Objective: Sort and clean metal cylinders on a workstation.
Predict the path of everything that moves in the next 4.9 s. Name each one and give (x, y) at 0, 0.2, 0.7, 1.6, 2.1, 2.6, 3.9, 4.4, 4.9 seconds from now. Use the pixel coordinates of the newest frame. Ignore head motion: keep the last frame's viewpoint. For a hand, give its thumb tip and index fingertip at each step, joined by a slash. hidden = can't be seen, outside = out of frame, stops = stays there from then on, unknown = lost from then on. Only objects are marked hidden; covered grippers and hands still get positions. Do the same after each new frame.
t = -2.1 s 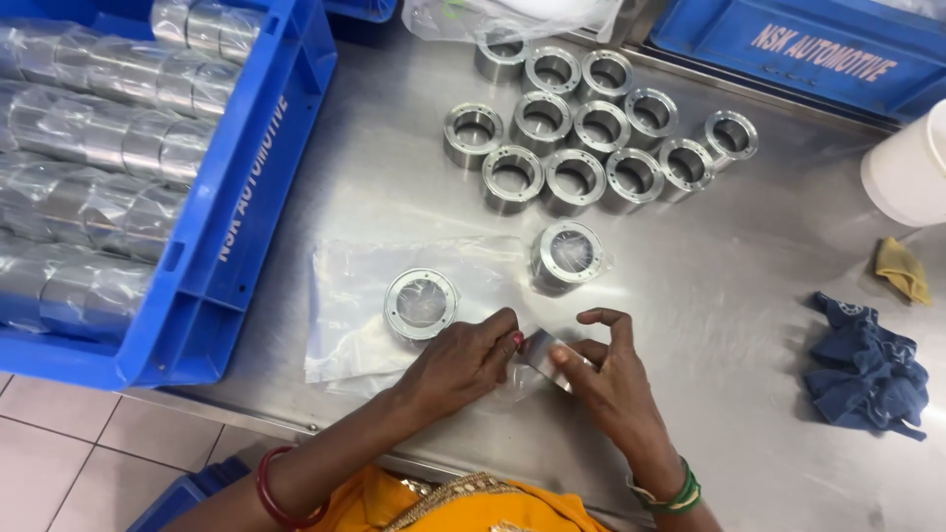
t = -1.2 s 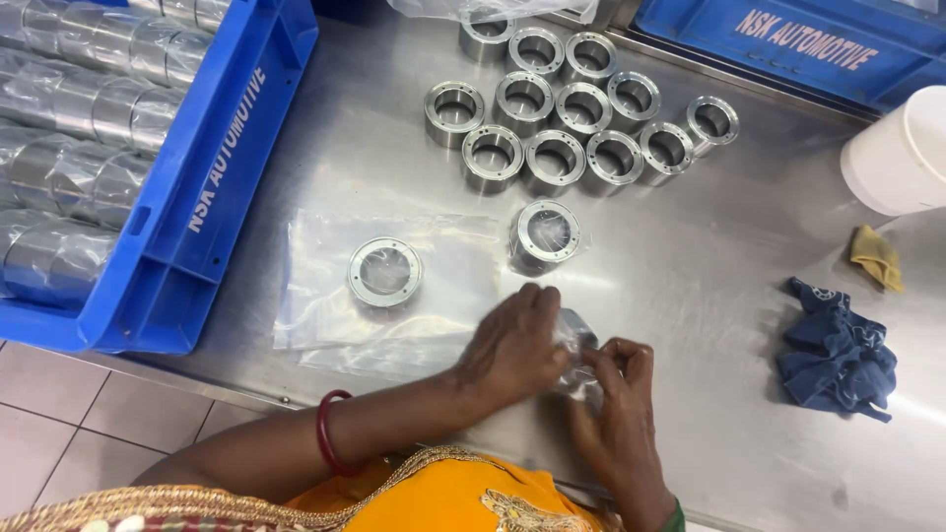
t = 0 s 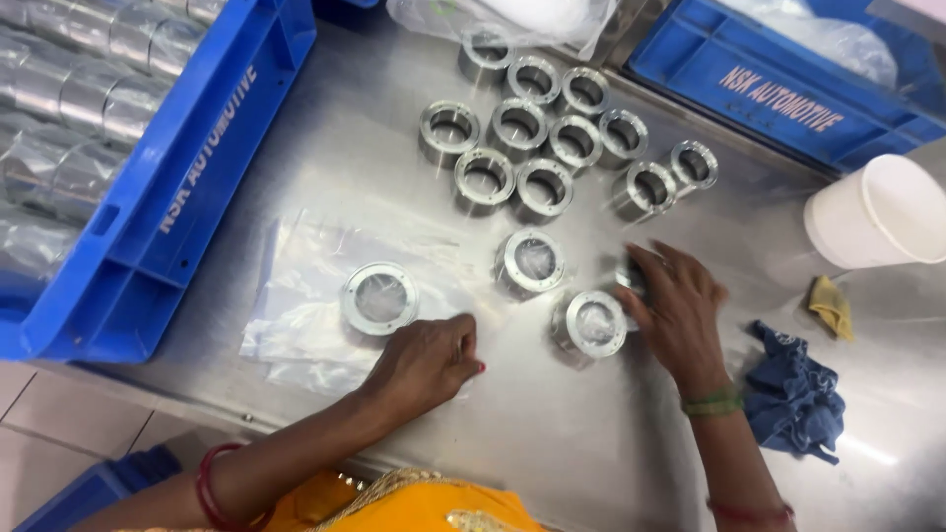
steel cylinder: (636, 278) (665, 379) (462, 361) (582, 408) (695, 332) (576, 246) stops
steel cylinder: (646, 191) (646, 191) (646, 191) (646, 191) (646, 191) (647, 194) (488, 380) (534, 398) (623, 410)
clear plastic bag: (461, 362) (468, 364) (451, 385) (575, 403) (697, 331) hidden hidden hidden hidden
clear plastic bag: hidden hidden hidden hidden hidden (444, 371) (498, 385) (539, 430) (624, 411)
left hand: (482, 368)/(464, 358) (484, 353)/(472, 349) (443, 344)/(430, 342) (578, 426)/(567, 361) (475, 426)/(482, 378) (469, 393)/(448, 386) (491, 356)/(477, 354) (513, 417)/(517, 373) (558, 467)/(564, 394)
right hand: (611, 298)/(632, 250) (623, 377)/(663, 336) (491, 344)/(512, 330) (556, 446)/(588, 404) (705, 319)/(705, 305) (632, 220)/(656, 190) (476, 390)/(507, 338) (540, 433)/(538, 422) (626, 395)/(660, 377)

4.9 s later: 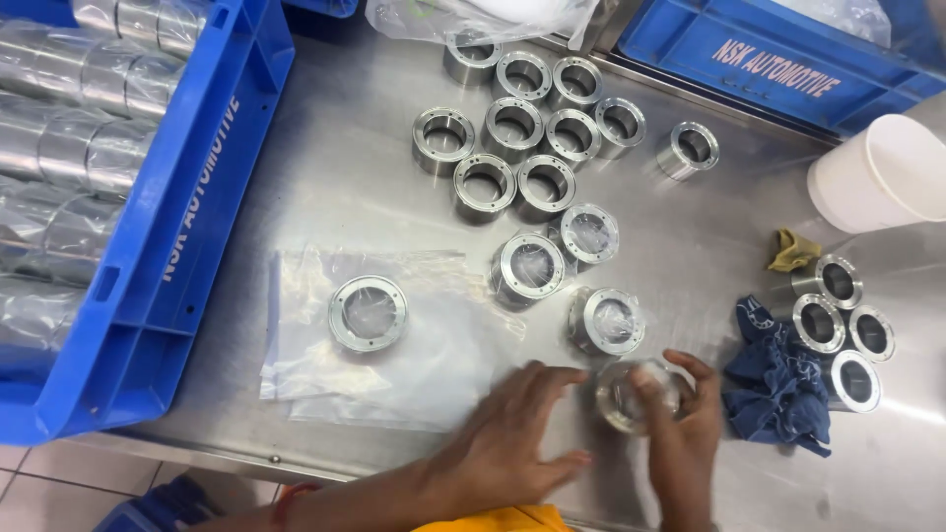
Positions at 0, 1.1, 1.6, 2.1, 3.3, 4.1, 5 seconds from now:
steel cylinder: (633, 396) (624, 240) stops
steel cylinder: (689, 151) (644, 360) (483, 383) (544, 386) (662, 316) stops
steel cylinder: (618, 126) (618, 126) (618, 126) (618, 126) (598, 111) (673, 382) hidden
clear plastic bag: hidden (455, 374) (470, 394) (591, 405) hidden hidden hidden
left hand: (574, 460)/(572, 386) (480, 373)/(466, 375) (465, 366)/(450, 361) (530, 423)/(533, 354) (485, 407)/(464, 362) (474, 374)/(452, 370) (537, 412)/(540, 414)
right hand: (633, 380)/(664, 359) (611, 367)/(646, 312) (500, 368)/(520, 349) (573, 414)/(568, 406) (602, 152)/(622, 80) (642, 379)/(699, 340) (485, 422)/(510, 369)

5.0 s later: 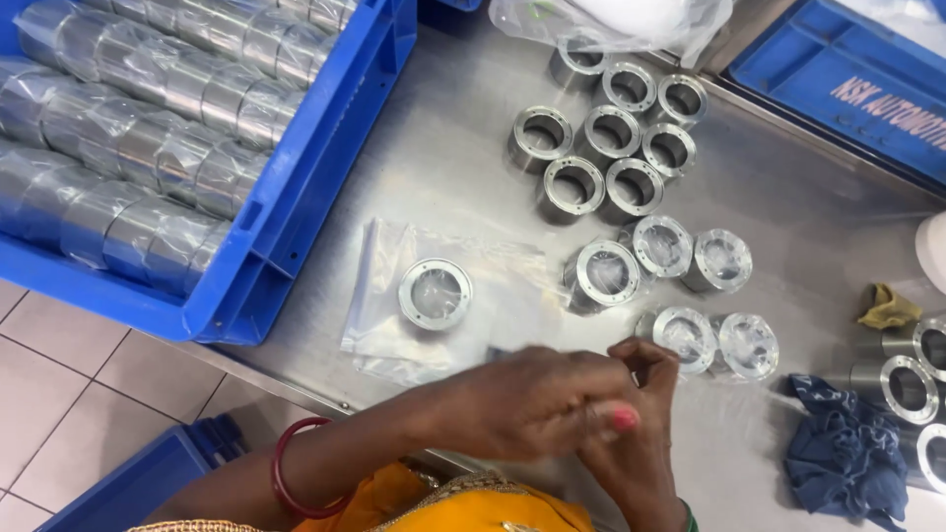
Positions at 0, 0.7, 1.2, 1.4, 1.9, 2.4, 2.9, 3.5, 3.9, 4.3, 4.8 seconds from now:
steel cylinder: hidden (624, 414) (823, 331) (780, 291) (764, 291) stops
steel cylinder: (633, 189) (633, 189) (633, 189) (633, 189) (625, 180) (598, 289) (538, 367) (561, 370) (619, 389) (776, 206) (710, 211)
clear plastic bag: hidden hidden hidden hidden (532, 351) (516, 353) (523, 375) (584, 420) (620, 390) (776, 206) hidden
left hand: (616, 406)/(611, 410) (621, 458)/(604, 397) (531, 365)/(523, 337) (531, 349)/(528, 347) (520, 367)/(513, 364) (515, 347)/(513, 350) (546, 319)/(539, 316) (540, 392)/(541, 354) (599, 380)/(583, 373) (528, 376)/(526, 333) (531, 372)/(499, 356)
right hand: (545, 407)/(581, 363) (599, 464)/(633, 419) (840, 307)/(852, 313) (808, 259)/(813, 263) (592, 225)/(621, 142) (599, 312)/(596, 251) (533, 376)/(565, 327) (576, 408)/(576, 407) (587, 401)/(626, 365) (765, 185)/(800, 195) (544, 213)/(592, 156)

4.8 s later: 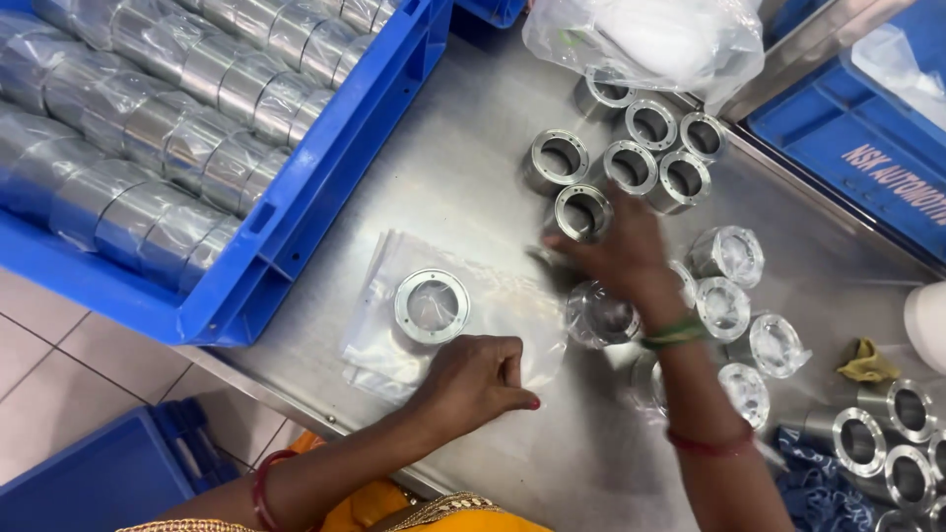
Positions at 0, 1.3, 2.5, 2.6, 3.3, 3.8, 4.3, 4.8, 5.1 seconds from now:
steel cylinder: (579, 216) (567, 398) (488, 205) stops
steel cylinder: (557, 161) (557, 161) (538, 145) (541, 141) (518, 378) (534, 374) (548, 370) (591, 254) (548, 206)
steel cylinder: (628, 168) (628, 168) (628, 168) (628, 168) (628, 168) (628, 168) (628, 168) (628, 168) (617, 151)
clear plastic bag: (525, 355) (591, 401) hidden hidden hidden hidden hidden hidden hidden
left hand: (535, 401)/(504, 380) (567, 459)/(564, 369) (499, 387)/(491, 382) (497, 379)/(492, 381) (498, 354)/(490, 362) (611, 420)/(586, 421) (545, 390)/(530, 342) (526, 432)/(530, 365) (505, 385)/(499, 383)
right hand: (563, 238)/(617, 186) (567, 424)/(576, 392) (509, 164)/(535, 118) (516, 165)/(535, 108) (521, 386)/(534, 335) (536, 401)/(559, 383) (552, 420)/(550, 382) (587, 222)/(615, 210) (575, 168)/(602, 153)

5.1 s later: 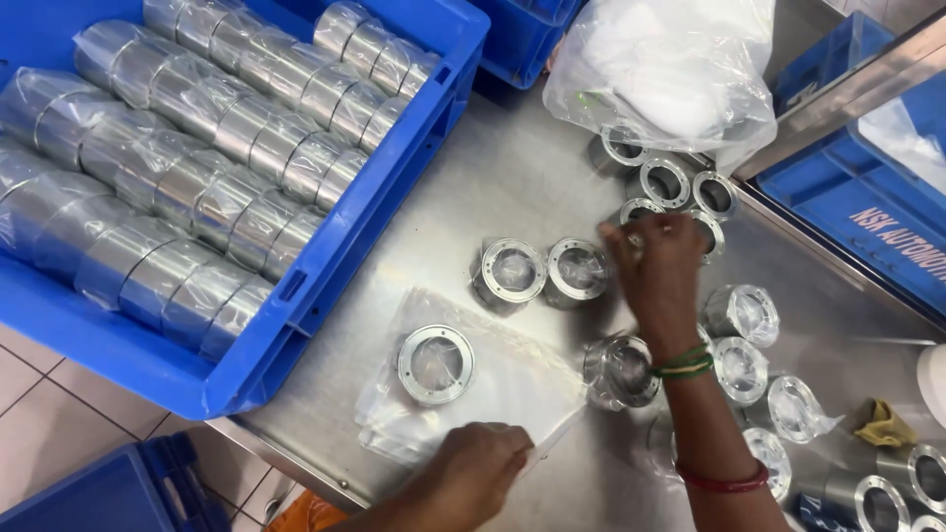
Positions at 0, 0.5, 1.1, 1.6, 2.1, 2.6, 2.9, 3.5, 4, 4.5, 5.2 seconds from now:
steel cylinder: (639, 222) (629, 245) (540, 448) (608, 475) (562, 421) (623, 314) (565, 212) stops
steel cylinder: (704, 236) (704, 236) (704, 236) (704, 236) (704, 236) (704, 236) (704, 236) (688, 252) (555, 422) (596, 464) (625, 485)
left hand: (528, 463)/(521, 460) (549, 452)/(528, 427) (523, 425)/(509, 429) (627, 501)/(609, 475) (551, 450)/(546, 399) (560, 490)/(547, 428) (540, 473)/(542, 441) (552, 457)/(536, 439) (545, 430)/(524, 425) outside/(627, 454) (608, 474)/(598, 480)
right hand: (599, 238)/(626, 225) (603, 258)/(646, 218) (547, 453)/(564, 414) (571, 471)/(592, 429) (562, 490)/(575, 443) (623, 307)/(634, 303) (591, 192)/(589, 212) (671, 247)/(697, 225) (580, 407)/(582, 395) (596, 476)/(602, 449) (579, 488)/(649, 455)

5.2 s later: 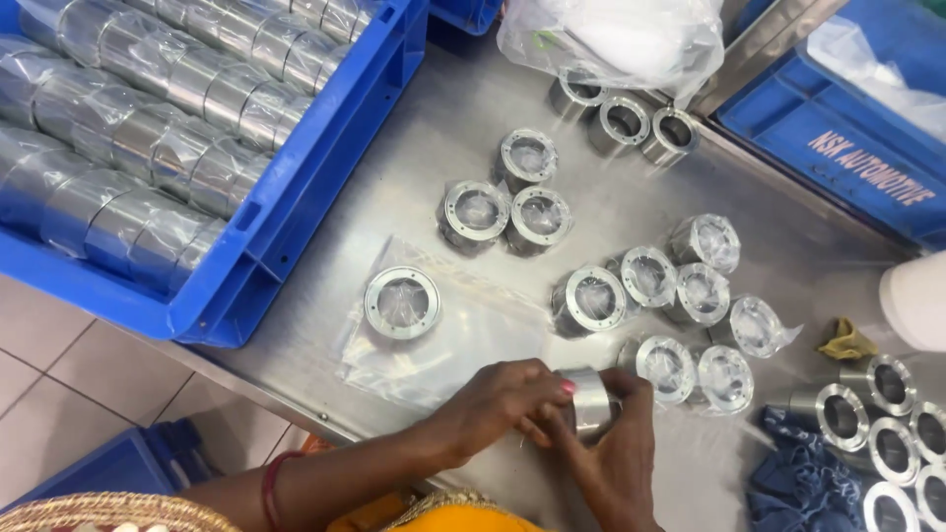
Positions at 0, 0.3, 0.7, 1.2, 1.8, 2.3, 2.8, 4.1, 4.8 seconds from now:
steel cylinder: (585, 400) (628, 269) (590, 217) stops
steel cylinder: (621, 124) (621, 124) (621, 124) (620, 157) (521, 367) (546, 355) (530, 363) (644, 262) (563, 180)
steel cylinder: (670, 136) (670, 136) (670, 136) (670, 136) (670, 136) (670, 136) (670, 136) (670, 136) (649, 139)
left hand: (564, 385)/(561, 399) (531, 425)/(527, 343) (506, 384)/(499, 382) (496, 370)/(492, 334) (483, 356)/(471, 363) (503, 365)/(496, 353) (526, 340)/(510, 342) (527, 443)/(519, 369) (511, 413)/(491, 395)
right hand: (545, 410)/(610, 375) (630, 238)/(644, 235) (603, 156)/(623, 142) (589, 168)/(629, 132) (511, 386)/(528, 343) (558, 375)/(562, 336) (525, 367)/(548, 341) (638, 251)/(652, 234) (617, 149)/(662, 110)

